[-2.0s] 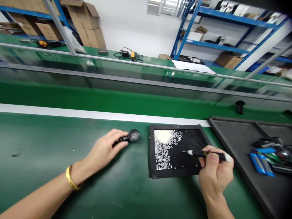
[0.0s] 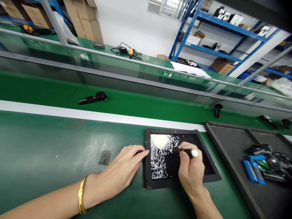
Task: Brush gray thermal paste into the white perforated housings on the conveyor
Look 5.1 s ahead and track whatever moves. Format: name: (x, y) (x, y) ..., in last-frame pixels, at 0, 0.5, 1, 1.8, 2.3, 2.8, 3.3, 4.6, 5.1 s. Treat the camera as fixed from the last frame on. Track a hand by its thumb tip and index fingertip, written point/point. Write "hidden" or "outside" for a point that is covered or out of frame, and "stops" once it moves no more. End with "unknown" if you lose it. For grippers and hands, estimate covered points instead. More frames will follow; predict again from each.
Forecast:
black and white pen-shaped screwdriver: (185, 152) (196, 151) (193, 151) (197, 150) (198, 152) (199, 154) (174, 156) (148, 160) (145, 160)
black round-headed housing with handle: (218, 110) (218, 110) (218, 110) (218, 110) (201, 102) (187, 96) (131, 171) (129, 160) (130, 167)
left hand: (138, 163)/(150, 154) (139, 162)/(151, 153) (139, 161)/(151, 153) (173, 121)/(177, 120) (205, 107)/(201, 102) (164, 106)/(166, 101) (127, 168)/(135, 158) (127, 164)/(135, 157) (128, 164)/(134, 156)
right hand: (184, 152)/(184, 149) (203, 147)/(198, 148) (197, 148)/(194, 147) (206, 143)/(198, 144) unknown

